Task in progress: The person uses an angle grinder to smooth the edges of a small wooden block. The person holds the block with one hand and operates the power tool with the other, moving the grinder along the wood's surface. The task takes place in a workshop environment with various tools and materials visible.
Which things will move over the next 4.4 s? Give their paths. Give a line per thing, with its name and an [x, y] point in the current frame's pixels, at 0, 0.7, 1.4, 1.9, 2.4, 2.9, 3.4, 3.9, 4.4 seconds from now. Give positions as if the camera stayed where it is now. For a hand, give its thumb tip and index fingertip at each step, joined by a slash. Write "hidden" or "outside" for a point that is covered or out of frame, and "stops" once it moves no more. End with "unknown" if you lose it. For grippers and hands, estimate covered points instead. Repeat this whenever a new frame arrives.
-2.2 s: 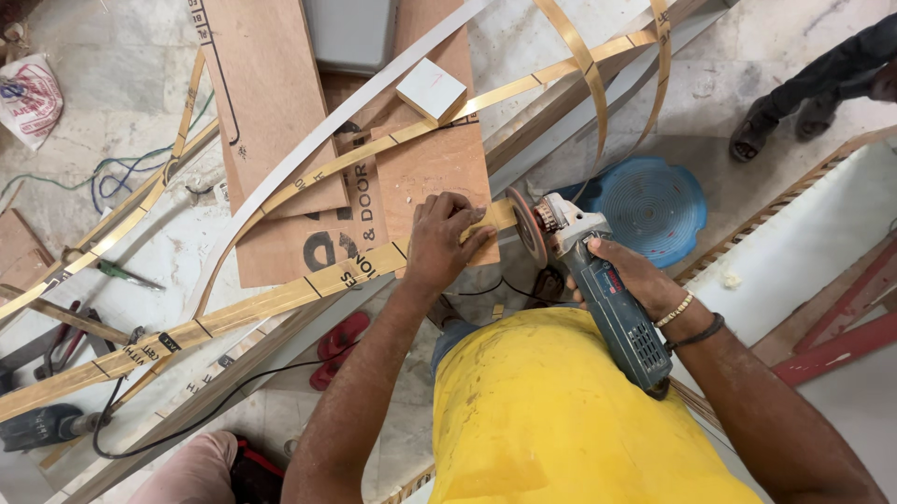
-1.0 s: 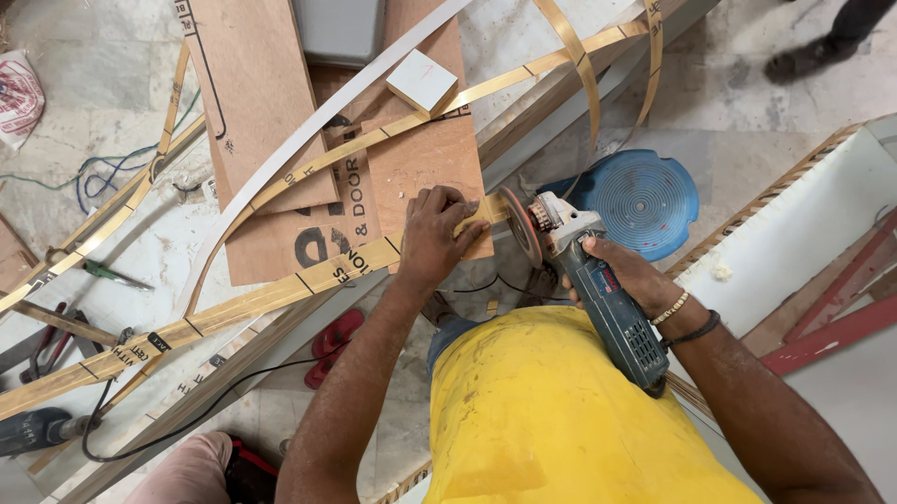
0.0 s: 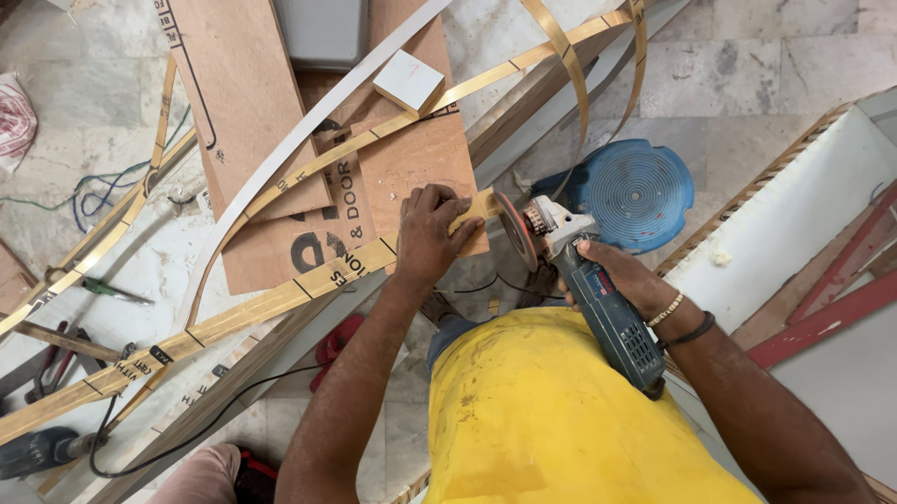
blue-green angle grinder: [591, 288] [590, 289] [585, 276] [584, 278] [587, 287] [587, 296] [586, 309] [591, 291] [586, 283]
right hand: [581, 242]/[563, 264] [586, 243]/[564, 264] [573, 229]/[561, 251] [573, 232]/[559, 251] [577, 242]/[561, 264] [578, 250]/[561, 271] [581, 263]/[564, 286] [585, 244]/[567, 264] [576, 238]/[561, 258]

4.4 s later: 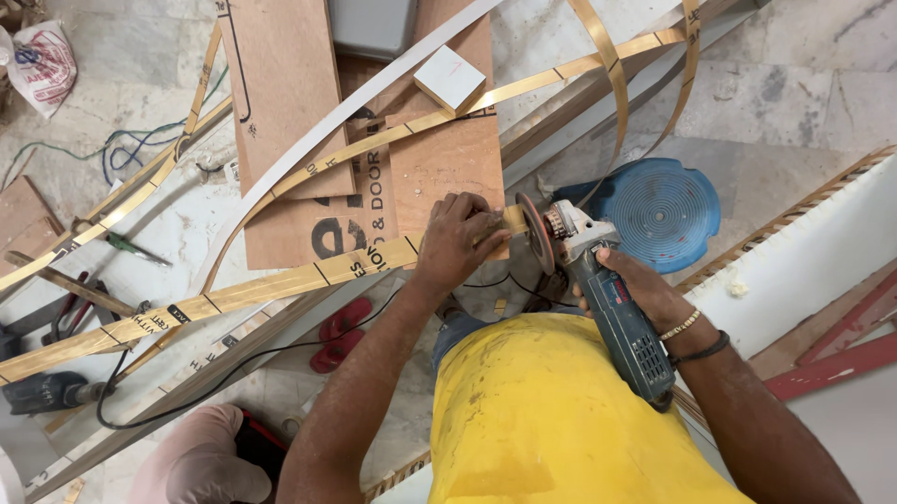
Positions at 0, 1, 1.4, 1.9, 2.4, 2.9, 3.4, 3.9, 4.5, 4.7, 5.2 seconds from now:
blue-green angle grinder: [607, 297] [605, 306] [604, 311] [600, 323] [608, 320] [606, 303] [604, 304] [606, 311] [601, 318] [600, 325] [609, 325]
right hand: [603, 251]/[584, 269] [603, 258]/[579, 279] [601, 265]/[580, 282] [600, 274]/[576, 293] [613, 273]/[588, 294] [603, 255]/[583, 270] [602, 257]/[582, 277] [603, 265]/[582, 285] [602, 271]/[576, 288] [601, 277]/[577, 299] [612, 279]/[588, 297]

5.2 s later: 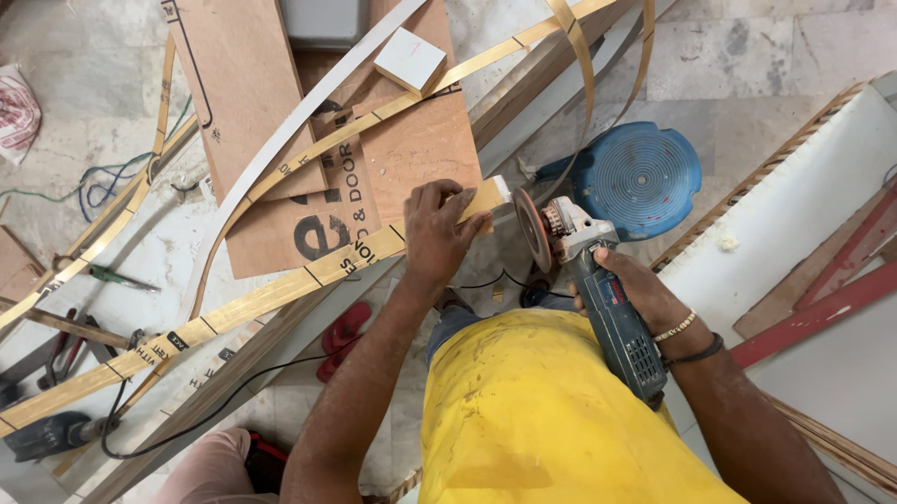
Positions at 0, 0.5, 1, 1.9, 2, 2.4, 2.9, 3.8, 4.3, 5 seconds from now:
blue-green angle grinder: [603, 295] [593, 282] [591, 279] [592, 288] [591, 288] [591, 295] [593, 296] [590, 282] [592, 284] [590, 291]
right hand: [601, 249]/[580, 270] [588, 236]/[571, 253] [584, 233]/[567, 254] [585, 241]/[570, 267] [585, 241]/[570, 267] [585, 249]/[569, 278] [593, 250]/[573, 271] [582, 236]/[565, 259] [583, 238]/[565, 256] [581, 246]/[566, 271]

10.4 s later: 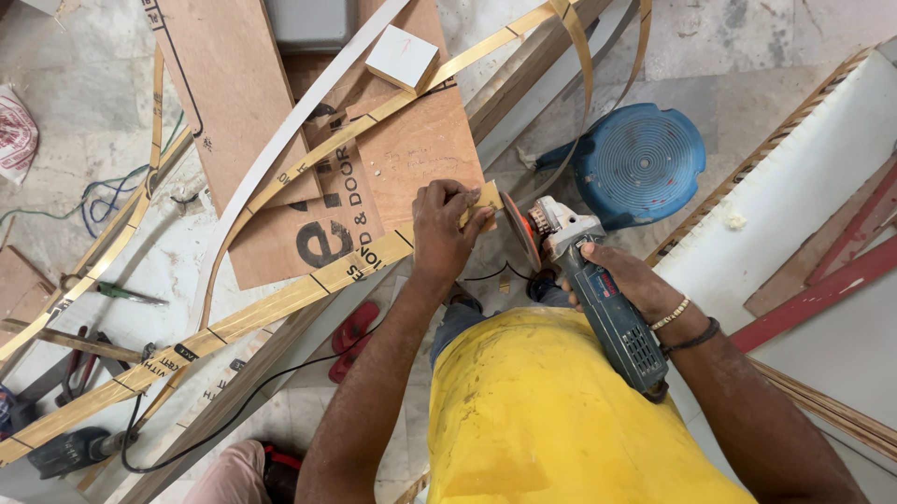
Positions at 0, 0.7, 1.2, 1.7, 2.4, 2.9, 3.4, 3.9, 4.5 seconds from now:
right hand: [586, 241]/[571, 272] [585, 237]/[571, 258] [581, 227]/[563, 253] [578, 228]/[562, 252] [580, 231]/[559, 256] [582, 237]/[562, 261] [580, 242]/[564, 269] [580, 247]/[562, 271] [580, 234]/[559, 254]

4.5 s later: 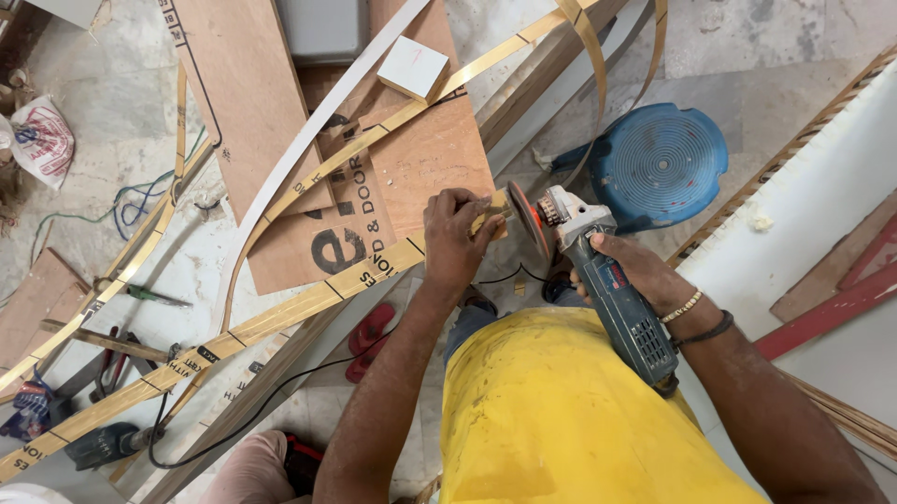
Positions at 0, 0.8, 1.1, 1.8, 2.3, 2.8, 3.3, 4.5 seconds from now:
right hand: [596, 233]/[576, 254] [589, 233]/[576, 259] [591, 234]/[574, 257] [590, 247]/[570, 268] [589, 252]/[570, 270] [589, 251]/[570, 276] [587, 247]/[570, 267] [591, 240]/[575, 260]

